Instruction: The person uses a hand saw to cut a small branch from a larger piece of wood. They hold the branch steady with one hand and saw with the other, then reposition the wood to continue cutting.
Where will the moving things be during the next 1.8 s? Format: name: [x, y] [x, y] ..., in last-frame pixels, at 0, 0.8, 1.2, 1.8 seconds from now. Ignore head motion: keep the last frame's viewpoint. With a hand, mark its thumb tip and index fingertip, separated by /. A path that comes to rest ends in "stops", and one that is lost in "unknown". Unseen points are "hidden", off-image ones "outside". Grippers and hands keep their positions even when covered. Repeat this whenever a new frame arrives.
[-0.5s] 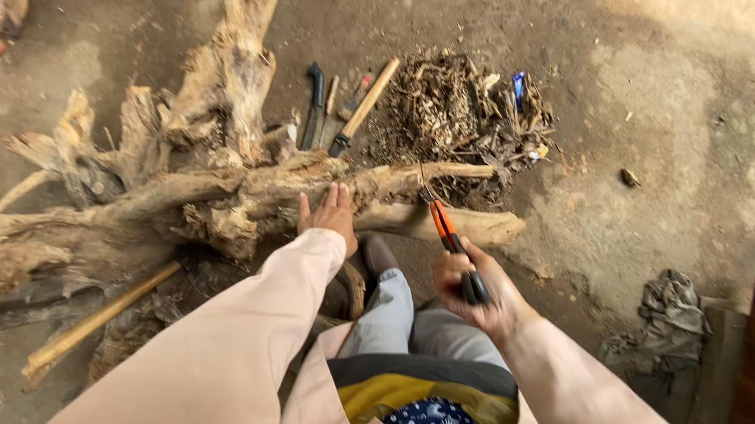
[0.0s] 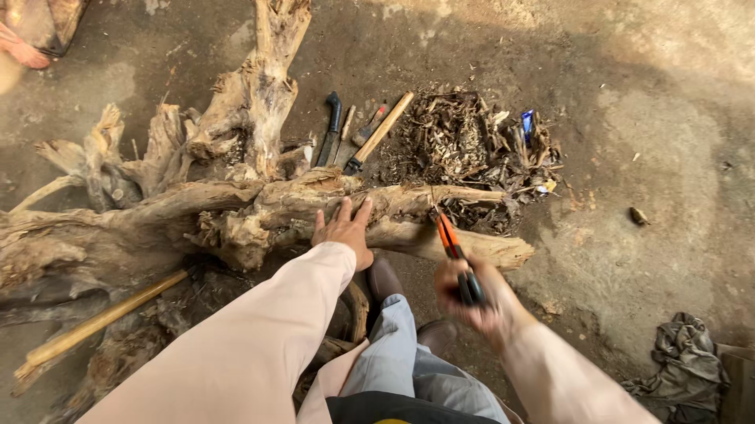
orange and black hand saw: [452, 243] [457, 263] [457, 267] [460, 270]
right hand: [469, 253]/[452, 261] [469, 260]/[459, 278] [473, 267]/[463, 284] [473, 273]/[466, 289]

